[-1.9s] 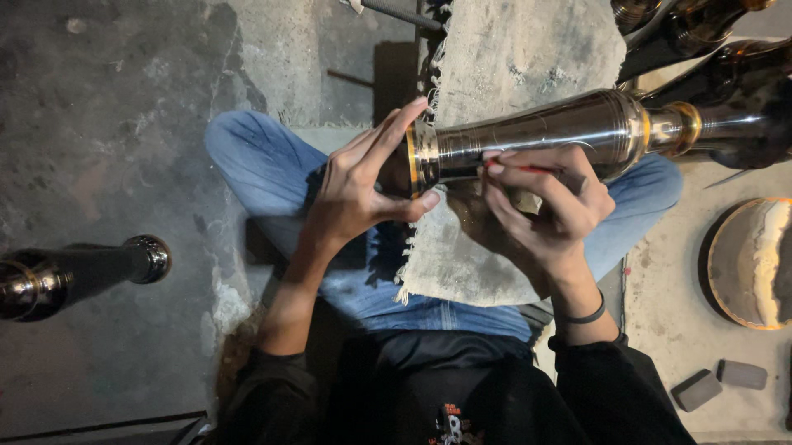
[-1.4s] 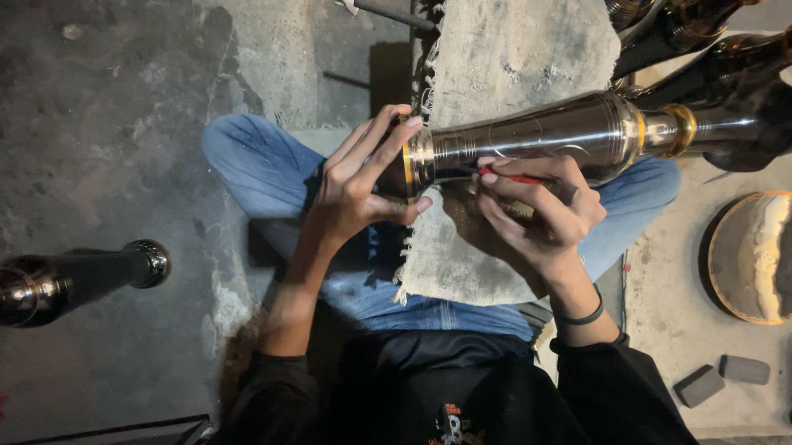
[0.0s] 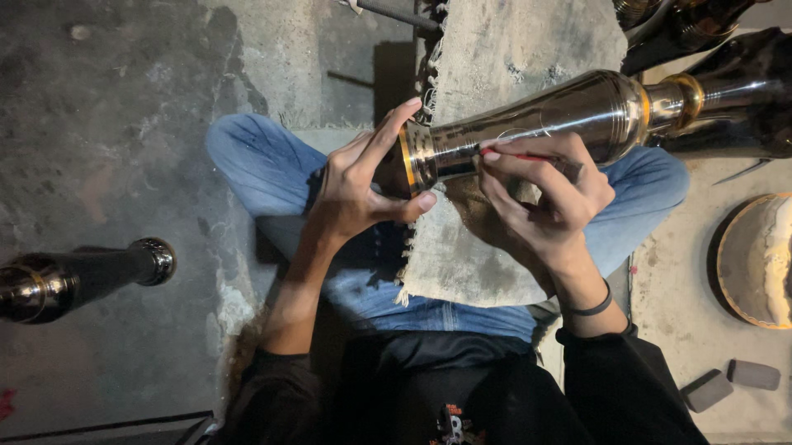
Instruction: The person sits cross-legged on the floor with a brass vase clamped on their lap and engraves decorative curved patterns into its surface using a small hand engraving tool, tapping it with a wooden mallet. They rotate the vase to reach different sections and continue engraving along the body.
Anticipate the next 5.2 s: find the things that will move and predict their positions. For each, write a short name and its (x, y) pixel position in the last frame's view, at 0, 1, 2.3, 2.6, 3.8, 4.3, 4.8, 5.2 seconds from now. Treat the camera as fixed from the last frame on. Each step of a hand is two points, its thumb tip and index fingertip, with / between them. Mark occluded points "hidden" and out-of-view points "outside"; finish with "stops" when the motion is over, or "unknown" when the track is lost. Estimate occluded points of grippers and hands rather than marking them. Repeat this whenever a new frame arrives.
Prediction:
left hand: (436, 196)/(410, 101) (426, 200)/(399, 85) (429, 190)/(402, 93) (434, 202)/(401, 110) (432, 188)/(405, 96) (431, 184)/(408, 95) (430, 174)/(405, 93) (430, 170)/(406, 95)

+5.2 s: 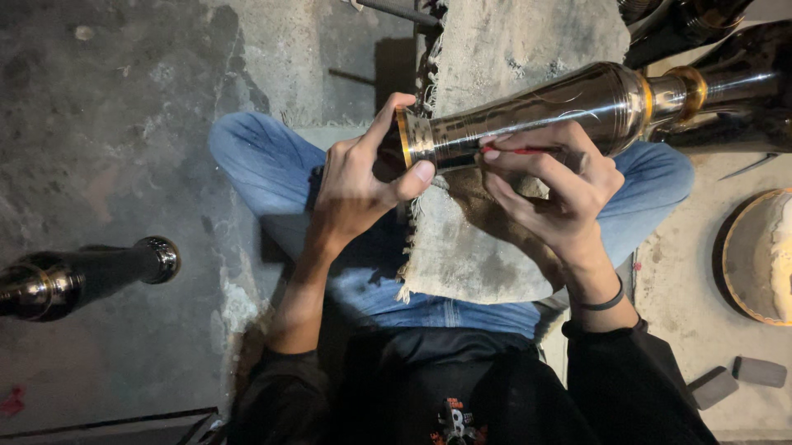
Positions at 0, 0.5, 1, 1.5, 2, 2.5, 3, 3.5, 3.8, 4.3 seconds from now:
dark brass vase with gold bands: (584, 111) (581, 109) (587, 126) (576, 202) (570, 215) (492, 253) (507, 258) stops
red-handled engraving chisel: (526, 151) (523, 160) hidden hidden hidden hidden hidden (500, 74) hidden hidden
grey rope loop: hidden hidden (503, 203) hidden hidden hidden (585, 223) (582, 127) (580, 70) (576, 36)
left hand: (431, 168)/(407, 92) (429, 165)/(405, 93) (432, 185)/(410, 103) (426, 185)/(442, 103) (433, 159)/(434, 95) (443, 118)/(460, 76) (512, 112)/(531, 86) (518, 116)/(542, 86) (523, 121)/(554, 48) (520, 135)/(525, 43)
right hand: (486, 169)/(495, 156) (483, 174)/(493, 166) (659, 202)/(657, 191) (705, 242)/(701, 205) (689, 313)/(672, 277) (532, 388)/(532, 360) (566, 249)/(568, 215) (619, 108)/(623, 112) (589, 18)/(598, 30) outside

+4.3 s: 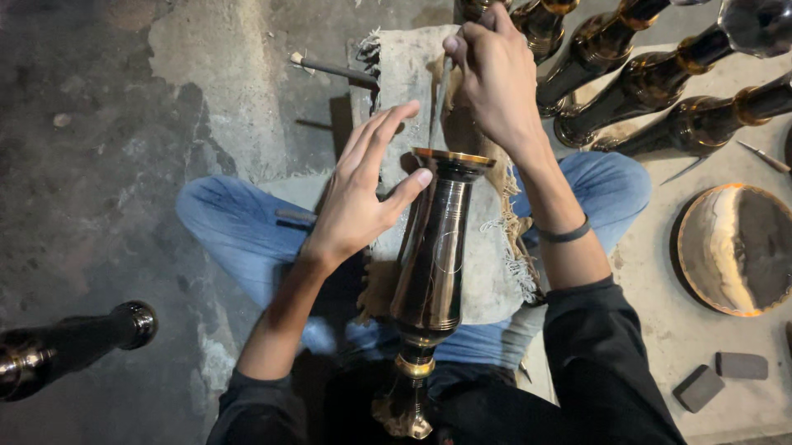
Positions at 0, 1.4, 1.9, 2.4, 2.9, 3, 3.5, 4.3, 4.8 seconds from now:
dark brass vase with gold bands: (429, 284) (427, 290) (430, 251) (436, 253) (437, 263) (440, 270) (447, 293) (464, 276) (464, 276)
red-handled engraving chisel: hidden hidden hidden hidden hidden hidden (392, 395) (300, 286) (283, 259)
cloth-covered wooden work stand: (445, 173) (445, 173) (445, 173) (444, 177) (430, 181) (425, 182) (417, 187) (430, 187) (422, 174)
grey rope loop: (439, 99) (414, 211) (439, 189) stops
left hand: (425, 177)/(409, 106) (400, 384)/(404, 345) (416, 348)/(419, 316) (422, 354)/(421, 312) (431, 367)/(428, 323) (441, 377)/(436, 327) (412, 387)/(426, 348) (285, 275)/(274, 256) (264, 250)/(249, 231)
right hand: (446, 38)/(465, 49) (475, 171)/(479, 155) (486, 101)/(488, 93) (425, 27)/(447, 29) (370, 70)/(408, 58) (365, 86)/(399, 73) (473, 91)/(473, 64) (515, 315)/(521, 252) (531, 284)/(564, 246)

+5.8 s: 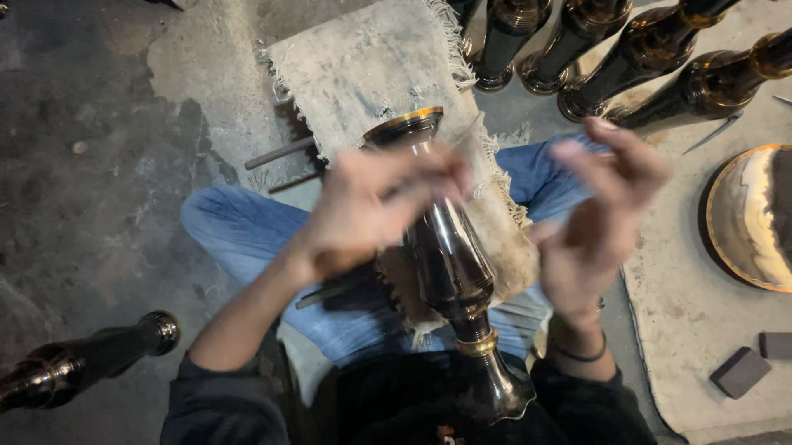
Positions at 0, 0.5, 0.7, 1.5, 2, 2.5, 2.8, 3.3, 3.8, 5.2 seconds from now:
red-handled engraving chisel: (328, 147) (382, 47) (396, 53) (487, 101) (502, 124) (507, 133) (505, 138) (501, 138) (501, 125) (495, 134)
wooden mallet stick: hidden hidden hidden hidden (663, 248) (555, 190) (557, 188) (584, 194) (606, 176) (550, 174)
left hand: (454, 191)/(469, 171) (395, 79)/(401, 51) (411, 79)/(410, 51) (473, 126)/(499, 75) (473, 134)/(494, 111) (494, 115)/(492, 111) (495, 124)/(495, 116) (480, 124)/(487, 118) (470, 135)/(491, 108) (472, 134)/(494, 116)
right hand: (550, 201)/(565, 164) (527, 233)/(527, 206) (520, 233)/(513, 206) (526, 206)/(517, 193) (594, 270)/(658, 242) (511, 247)/(570, 197) (523, 237)/(580, 187) (545, 243)/(607, 200) (559, 231)/(627, 191) (539, 234)/(615, 194)

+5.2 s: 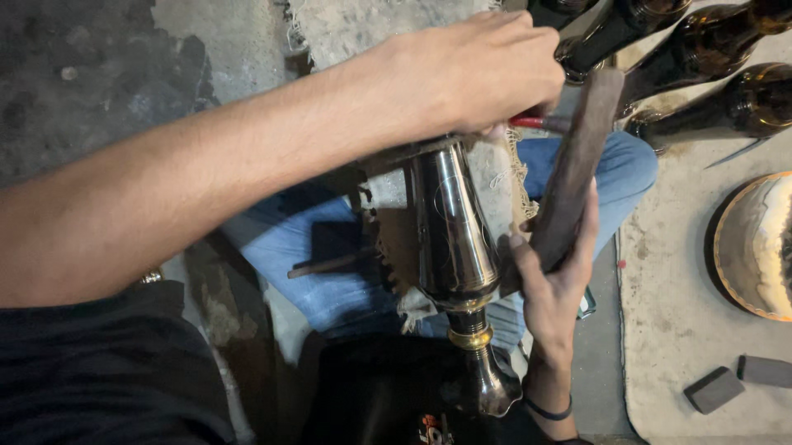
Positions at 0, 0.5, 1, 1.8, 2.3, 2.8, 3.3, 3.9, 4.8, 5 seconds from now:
red-handled engraving chisel: (525, 121) (520, 124) (520, 113) (512, 120) (510, 117) (494, 114) (493, 124) (490, 118) (475, 115) (471, 125)
wooden mallet stick: (575, 173) (576, 182) (593, 160) (593, 165) (666, 186) (660, 178) (599, 142) (636, 125) (650, 131) (580, 140)
left hand: (499, 118)/(526, 101) (499, 118)/(527, 112) (491, 116)/(514, 97) (486, 124)/(513, 103) (486, 129)/(506, 101) (474, 103)/(492, 93) (470, 107)/(495, 103) (463, 104)/(483, 98) (453, 109)/(487, 96) (449, 109)/(487, 104)
right hand: (553, 236)/(641, 204) (517, 248)/(591, 187) (546, 223)/(633, 169) (548, 208)/(655, 183) (578, 219)/(698, 198) (552, 212)/(620, 163) (550, 196)/(615, 178) (565, 210)/(663, 162) (575, 198)/(674, 164) (574, 200)/(707, 205)

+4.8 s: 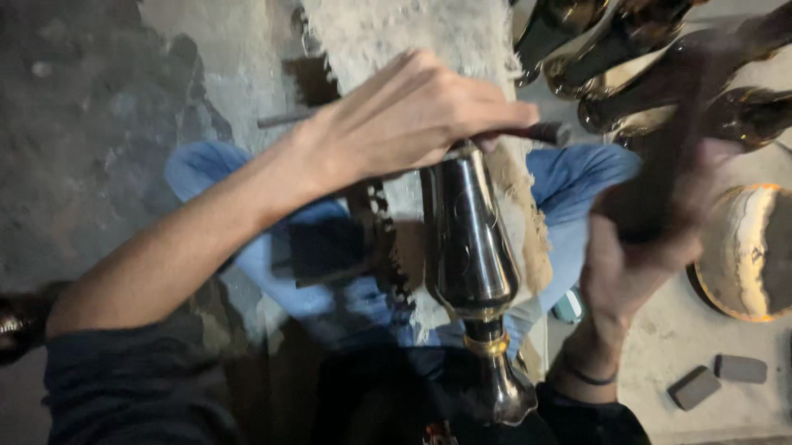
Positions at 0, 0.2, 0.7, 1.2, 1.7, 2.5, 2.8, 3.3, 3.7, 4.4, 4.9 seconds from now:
red-handled engraving chisel: (516, 130) (513, 139) (510, 147) (498, 133) (492, 136) (491, 152) (487, 144) (453, 140) (451, 147) (442, 146) (376, 91)
wooden mallet stick: (674, 148) (601, 155) (587, 171) (692, 184) (595, 159) (647, 226) (688, 216) (731, 227) (631, 197) (569, 179) (517, 385)
left hand: (493, 123)/(531, 111) (490, 123)/(532, 120) (483, 126)/(519, 126) (465, 126)/(505, 111) (462, 134)/(496, 126) (459, 135)/(497, 135) (454, 132)/(492, 127) (424, 128)/(462, 126) (440, 137)/(463, 129) (425, 130)/(449, 125) (393, 105)/(395, 89)
right hand: (597, 211)/(700, 181) (596, 212)/(724, 218) (583, 211)/(669, 184) (610, 194)/(683, 156) (604, 210)/(669, 168) (598, 226)/(642, 192) (638, 199)/(707, 174) (649, 195)/(643, 156) (629, 185)/(623, 153) (583, 226)/(598, 191) (540, 436)/(535, 381)

